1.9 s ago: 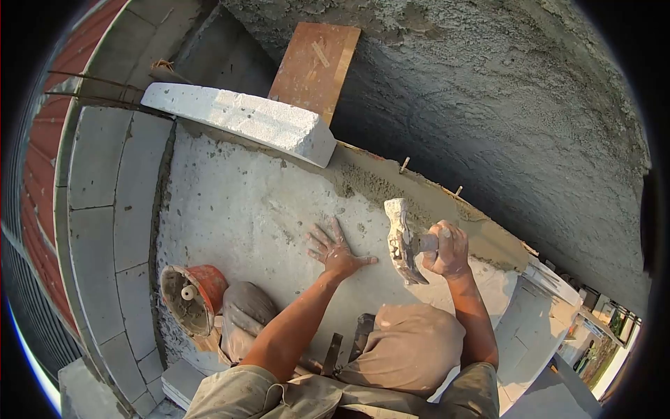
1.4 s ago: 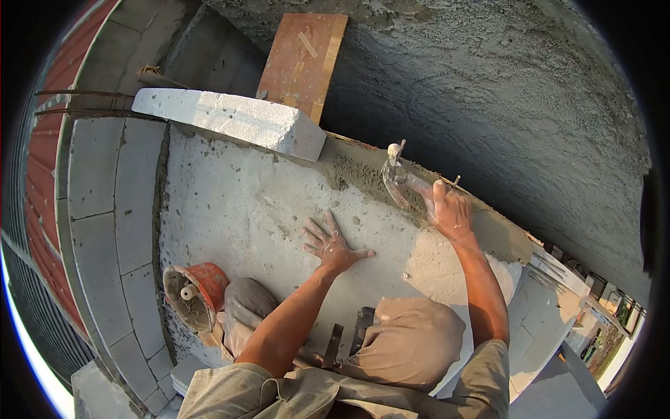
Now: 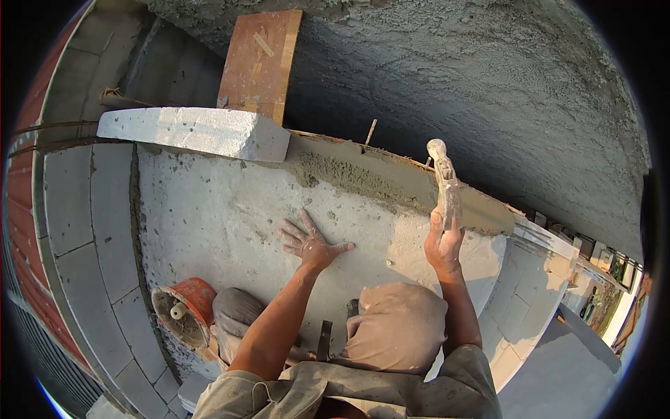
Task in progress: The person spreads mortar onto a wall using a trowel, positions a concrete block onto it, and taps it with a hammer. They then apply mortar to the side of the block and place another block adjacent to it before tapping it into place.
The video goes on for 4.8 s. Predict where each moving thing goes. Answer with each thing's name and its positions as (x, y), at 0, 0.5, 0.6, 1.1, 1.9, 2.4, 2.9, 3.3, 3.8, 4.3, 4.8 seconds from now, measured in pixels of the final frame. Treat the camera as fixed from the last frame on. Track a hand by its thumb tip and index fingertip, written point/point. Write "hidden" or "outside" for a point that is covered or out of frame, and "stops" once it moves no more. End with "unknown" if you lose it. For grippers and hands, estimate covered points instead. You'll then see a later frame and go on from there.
claw hammer: (447, 189) (446, 185) (433, 203) (441, 192) (364, 247) (359, 254) stops
orange mortar bucket: (185, 312) (185, 312) (185, 312) (185, 312) (185, 312) (185, 312) (184, 304) (174, 310) (176, 302) (178, 295) (184, 292)
wooden-handled trowel: (178, 311) (178, 311) (178, 311) (178, 311) (178, 311) (178, 311) (163, 335) (169, 298) (193, 298) (246, 270) (289, 190)
right hand: (431, 214)/(439, 202) (464, 213)/(471, 196) (455, 206)/(457, 192) (450, 221)/(452, 204) (407, 260)/(413, 250) (175, 326)/(163, 309) (171, 341)/(172, 334) (167, 290)/(164, 285) (207, 292)/(197, 285) (266, 310)/(267, 289) (277, 230)/(291, 213)

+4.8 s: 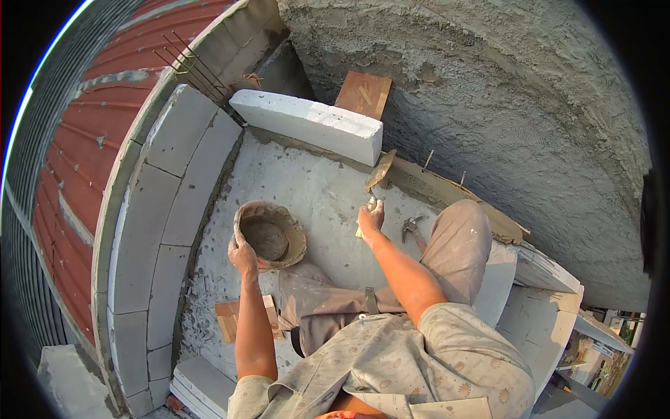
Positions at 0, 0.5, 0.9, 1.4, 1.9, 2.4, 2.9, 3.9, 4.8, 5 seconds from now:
orange mortar bucket: (269, 236) (268, 236) (266, 237) (264, 239) (266, 236) (260, 240) stops
wooden-handled trowel: (376, 182) (377, 187) (373, 171) (367, 175) (366, 175) (288, 239) (293, 244) (371, 174) (280, 248) (281, 246)
left hand: (236, 233)/(239, 231) (234, 234)/(237, 232) (231, 235)/(235, 233) (229, 241)/(234, 239) (232, 235)/(236, 232) (226, 239)/(230, 236) stops
right hand: (362, 207)/(372, 200) (366, 214)/(379, 206) (370, 201)/(382, 187) (353, 204)/(364, 195) (359, 207)/(368, 192) (297, 224)/(295, 221) (320, 254)/(318, 252) (365, 197)/(374, 196) (291, 232)/(290, 230) (304, 246)/(304, 237)

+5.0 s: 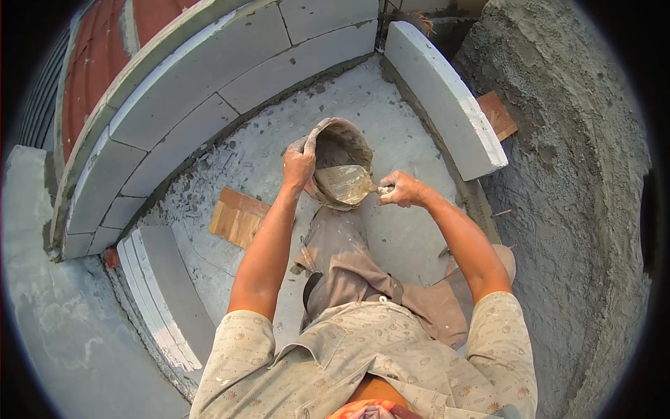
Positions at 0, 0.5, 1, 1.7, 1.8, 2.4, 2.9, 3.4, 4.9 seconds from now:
orange mortar bucket: (338, 162) (338, 163) (345, 164) (352, 162) (350, 162) (338, 170) (342, 156) (337, 158) (350, 171)
wooden-handled trowel: (356, 185) (456, 211) (494, 224) (493, 244) (498, 247) (365, 201) (385, 193) (502, 249) (362, 197)
left hand: (311, 138)/(311, 136) (306, 136)/(308, 137) (315, 138)/(316, 137) (331, 129)/(329, 129) (327, 130)/(326, 131) (326, 140)/(327, 140) (323, 125)/(322, 126) (310, 125)/(308, 130) (336, 141)/(333, 139)
right hand: (381, 203)/(383, 194) (463, 244)/(469, 230) (505, 247)/(507, 235) (501, 267)/(501, 256) (501, 273)/(507, 259) (391, 201)/(392, 198) (395, 224)/(396, 219) (506, 271)/(513, 261) (387, 199)/(387, 192)

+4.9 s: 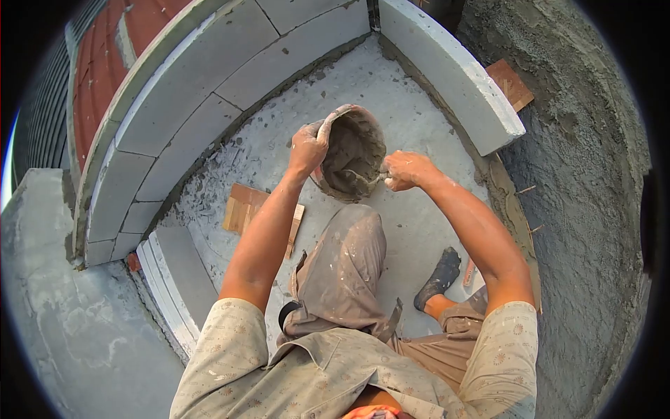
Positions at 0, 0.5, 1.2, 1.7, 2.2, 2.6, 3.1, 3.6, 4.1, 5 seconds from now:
orange mortar bucket: (349, 153) (341, 142) (331, 144) (327, 144) (336, 146) (339, 146) (345, 151) (347, 147) (348, 150) (337, 148)
wooden-handled trowel: (366, 180) (396, 177) (535, 305) (516, 314) (512, 281) (471, 225) (362, 181) (423, 193) (533, 306) (517, 286)
left hand: (328, 123)/(327, 121) (314, 112)/(316, 114) (291, 116)/(292, 119) (284, 117)/(286, 116) (298, 118)/(299, 119) (300, 121)/(303, 124) (318, 125)/(318, 122) (317, 115)/(318, 117) (317, 113)/(316, 116) (298, 119)/(299, 119)
right hand: (393, 180)/(393, 173) (422, 209)/(423, 205) (544, 338)/(549, 331) (503, 329)/(504, 329) (507, 304)/(507, 304) (492, 257)/(497, 243) (389, 180)/(389, 174) (463, 223)/(461, 215) (538, 334)/(544, 328) (515, 311)/(520, 308)

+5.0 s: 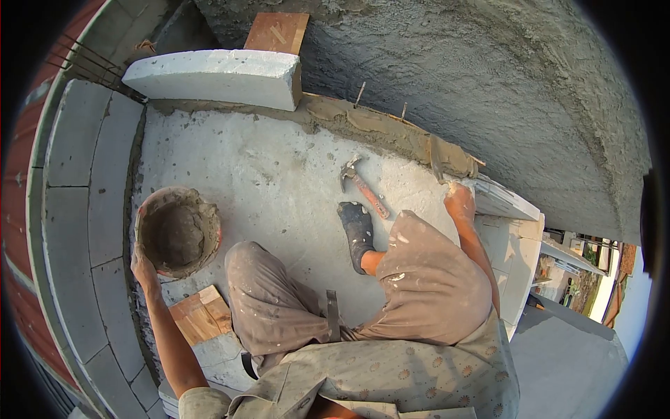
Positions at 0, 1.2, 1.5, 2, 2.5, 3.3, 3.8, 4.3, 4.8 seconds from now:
orange mortar bucket: (178, 233) (181, 231) (169, 250) (179, 263) stops
wooden-handled trowel: (438, 168) (339, 124) (370, 139) (177, 254) (188, 262) stops
white concrete block: (166, 398) (166, 398) (166, 398) (166, 398) (210, 418) outside outside hidden (171, 399)
left hand: (136, 244)/(142, 239) (140, 243)/(145, 238) (140, 280)/(152, 271) (198, 378)/(196, 385) outside (275, 412)/outside outside/(227, 418) outside (196, 386)/(169, 371)
right hand: (449, 194)/(452, 187) (362, 153)/(355, 132) (396, 170)/(388, 148) (167, 271)/(152, 266) (231, 234)/(218, 219) (218, 251)/(204, 239) (249, 416)/outside (187, 418)/(135, 402) (224, 360)/(172, 331)

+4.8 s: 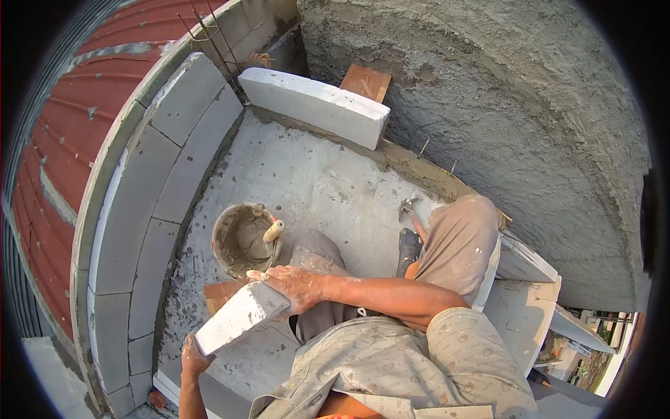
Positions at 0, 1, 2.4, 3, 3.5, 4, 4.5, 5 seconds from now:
claw hammer: (415, 220) (415, 220) (415, 220) (415, 220) (415, 220) (415, 220) (425, 215) (511, 237)
white concrete block: (241, 317) (500, 177) (488, 169) (464, 151) (465, 152) (469, 154) (465, 171) (468, 179)
left hand: (216, 358)/(195, 334) (309, 229)/(315, 168) (432, 151)/(444, 133) (385, 135)/(398, 110) (385, 136)/(400, 110) (384, 134)/(400, 110) (387, 134)/(406, 112) (391, 128)/(404, 111)
right hand: (283, 318)/(252, 272) (536, 206)/(541, 144) (513, 214)/(521, 191) (512, 209)/(520, 191) (512, 209)/(521, 192) (512, 206)/(525, 190) (428, 230)/(431, 226) (505, 250)/(499, 251)

